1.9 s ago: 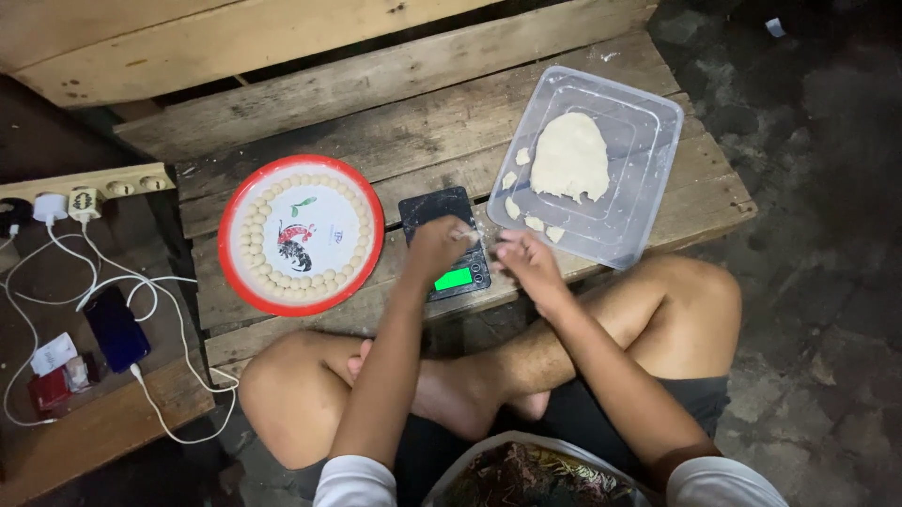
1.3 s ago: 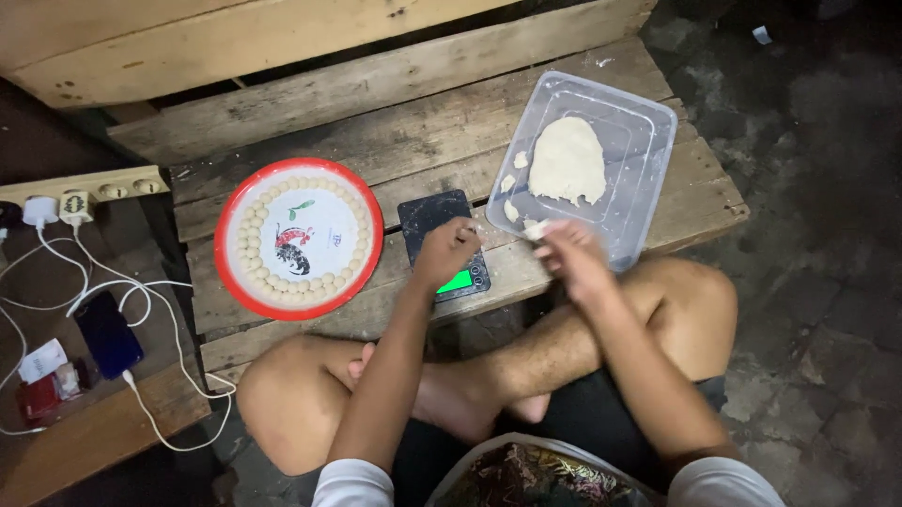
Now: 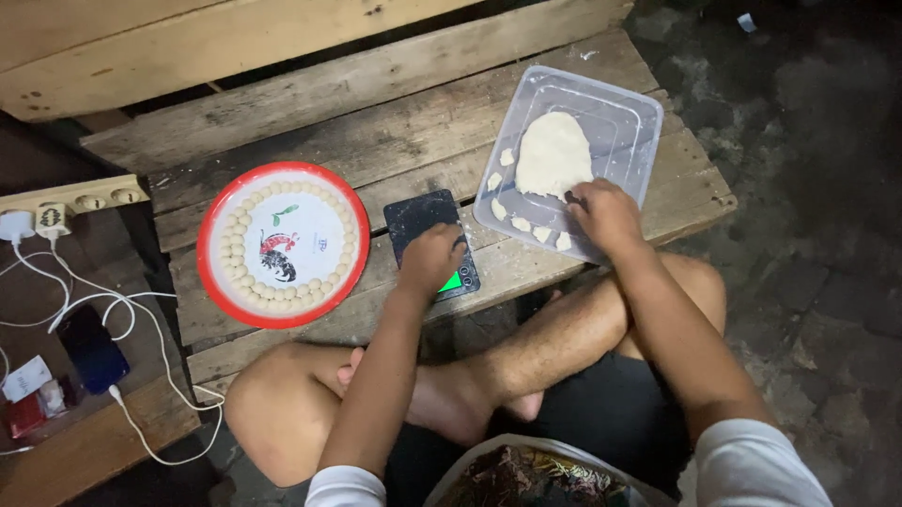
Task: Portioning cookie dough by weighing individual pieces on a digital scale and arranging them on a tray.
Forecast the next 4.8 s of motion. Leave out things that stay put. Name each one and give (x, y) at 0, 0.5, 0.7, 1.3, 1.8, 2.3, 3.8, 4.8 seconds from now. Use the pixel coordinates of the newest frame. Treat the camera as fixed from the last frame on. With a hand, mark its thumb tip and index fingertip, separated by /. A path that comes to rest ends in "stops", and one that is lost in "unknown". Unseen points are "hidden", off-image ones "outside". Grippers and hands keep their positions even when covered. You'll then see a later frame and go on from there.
small dough piece: hidden hidden hidden hidden hidden (560, 196) (423, 239) (423, 239)
left hand: (463, 249)/(460, 237) (525, 261)/(530, 245) (527, 263)/(527, 244) (537, 291)/(534, 249) (540, 295)/(533, 250) (531, 289)/(533, 244) (414, 253)/(420, 248) (386, 241)/(384, 241)
right hand: (575, 208)/(576, 197) (562, 194)/(559, 183) (568, 197)/(566, 190) (569, 198)/(564, 193) (563, 193)/(560, 194) (563, 197)/(559, 186) (583, 220)/(582, 213) (492, 242)/(491, 231)

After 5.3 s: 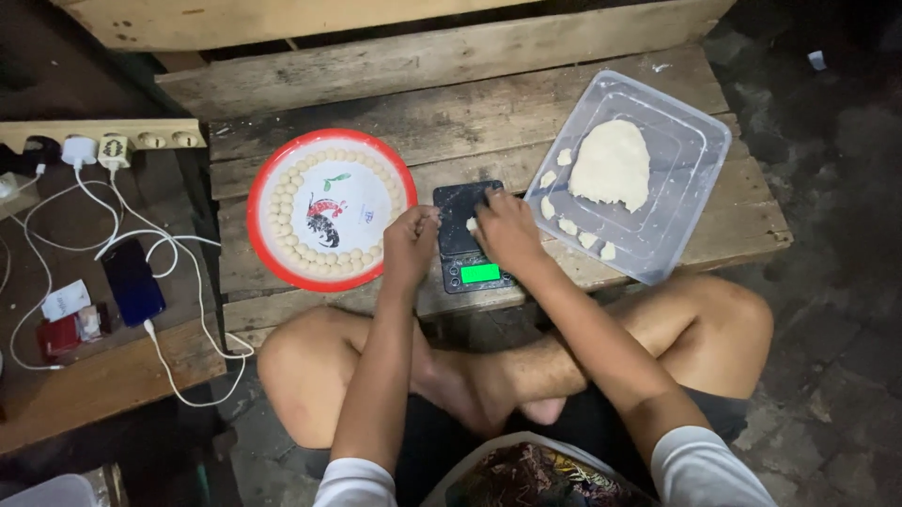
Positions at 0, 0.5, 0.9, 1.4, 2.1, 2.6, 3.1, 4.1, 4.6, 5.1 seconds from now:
small dough piece: (474, 225) (518, 217) (589, 158) (574, 127) (609, 126) stops
left hand: (433, 221)/(438, 213) (432, 218)/(438, 213) (431, 218)/(437, 214) (430, 218)/(437, 215) (430, 220)/(436, 216) (431, 219)/(439, 216) (434, 219)/(440, 216) (518, 281)/(522, 270) (569, 298)/(573, 257) (581, 283)/(560, 241)
right hand: (476, 232)/(478, 209) (506, 227)/(508, 215) (589, 168)/(592, 161) (597, 131)/(598, 130) (574, 176)/(580, 154) (566, 164)/(576, 158) (564, 163)/(567, 161) (629, 211)/(642, 211) (626, 214)/(637, 207) (633, 212)/(637, 201)

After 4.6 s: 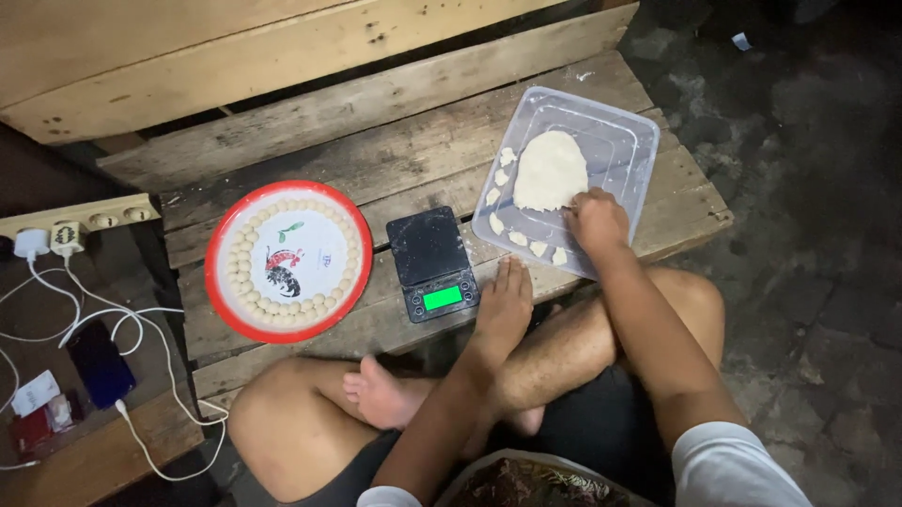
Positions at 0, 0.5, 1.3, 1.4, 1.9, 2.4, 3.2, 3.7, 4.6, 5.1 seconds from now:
small dough piece: hidden hidden hidden hidden hidden (553, 222) (422, 253) stops
left hand: (530, 305)/(524, 266) (537, 289)/(511, 252) (581, 307)/(575, 289) (579, 304)/(572, 294) (544, 280)/(543, 272) (546, 277)/(554, 257) (553, 270)/(553, 257) (546, 272)/(549, 255) (538, 270)/(540, 260) (540, 268)/(541, 259)
right hand: (569, 216)/(578, 207) (574, 214)/(576, 203) (572, 213)/(573, 206) (573, 214)/(575, 210) (560, 222)/(567, 205) (558, 231)/(556, 225) (426, 256)/(427, 253) (585, 244)/(587, 243) (550, 225)/(559, 212) (563, 211)/(567, 209)

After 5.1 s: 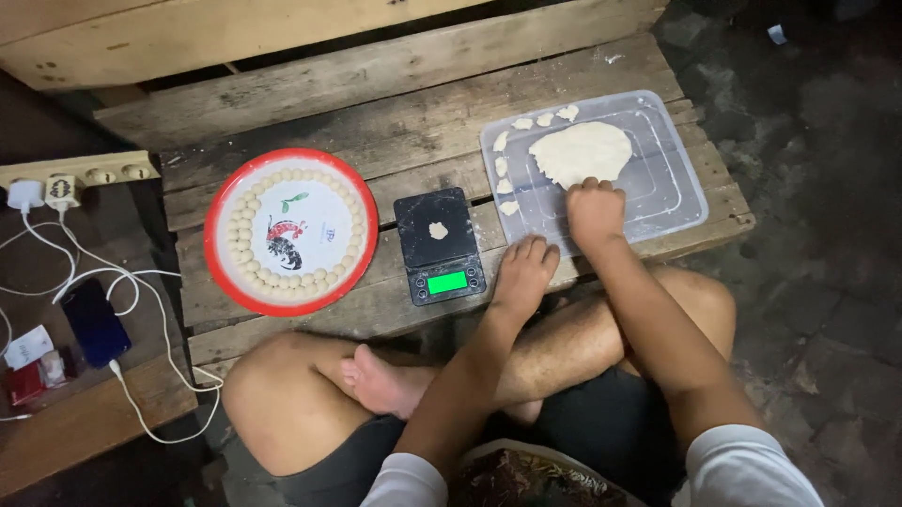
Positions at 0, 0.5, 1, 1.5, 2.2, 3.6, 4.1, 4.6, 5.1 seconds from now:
tiny pinch of dough: hidden (550, 207) (529, 228) (525, 227) (530, 213) (536, 213) (529, 214) (523, 223) (503, 218)
left hand: (552, 256)/(554, 247) (553, 257)/(556, 246) (528, 235)/(527, 228) (531, 238)/(524, 224) (446, 221)/(437, 204) outside (343, 214)/(352, 219) (386, 224)/(391, 224) (385, 227)/(392, 226)
right hand: (580, 199)/(584, 197) (561, 204)/(552, 208) (531, 231)/(532, 229) (531, 226)/(528, 230) (538, 212)/(532, 214) (538, 199)/(547, 215) (535, 202)/(539, 216) (527, 220)/(522, 218) (511, 215)/(503, 221)

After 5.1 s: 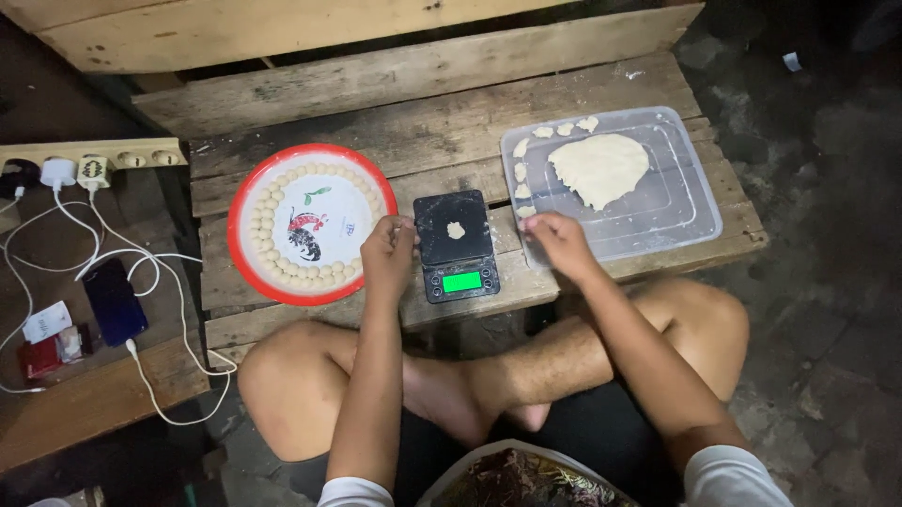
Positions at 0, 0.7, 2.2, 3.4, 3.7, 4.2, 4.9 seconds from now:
small dough piece: (455, 230) (455, 230) (455, 230) (455, 230) (455, 230) (450, 228) (529, 228)
tiny pinch of dough: (523, 225) (460, 226) hidden hidden hidden hidden hidden
right hand: (531, 223)/(523, 228) (465, 226)/(466, 229) (560, 247)/(578, 248) (532, 256)/(527, 251) (494, 226)/(493, 220) (455, 235)/(456, 230) (535, 232)/(535, 222)

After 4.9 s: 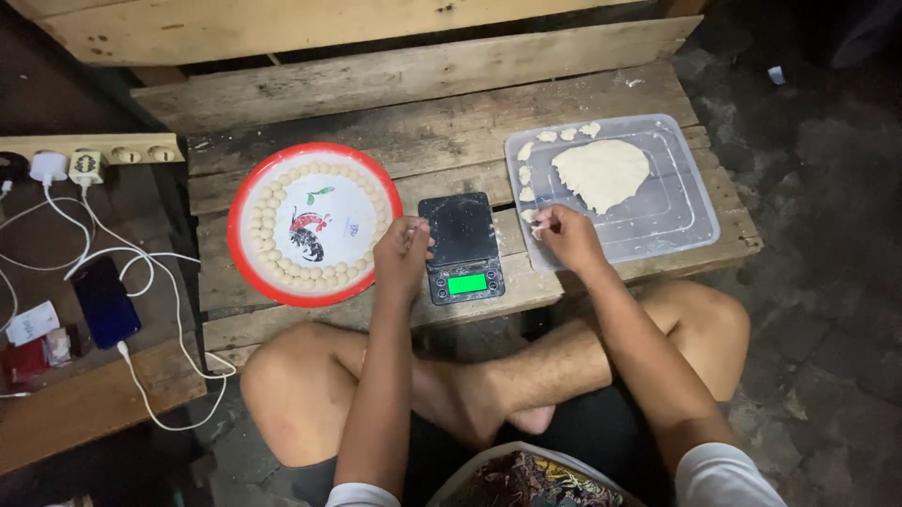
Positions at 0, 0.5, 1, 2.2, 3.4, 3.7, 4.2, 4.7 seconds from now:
small squarish dough piece: hidden hidden hidden (598, 217) (467, 235) stops
left hand: (423, 225)/(427, 223) (426, 227)/(430, 226) (554, 301)/(544, 292) (587, 314)/(584, 272) (586, 312)/(573, 310) (559, 383)/(555, 351) (559, 350)/(527, 340) (512, 341)/(495, 338)
right hand: (541, 236)/(541, 226) (543, 234)/(545, 230) (590, 217)/(593, 204) (592, 225)/(590, 220) (513, 216)/(517, 207) (578, 237)/(575, 216) (596, 211)/(599, 199) (608, 208)/(612, 201)

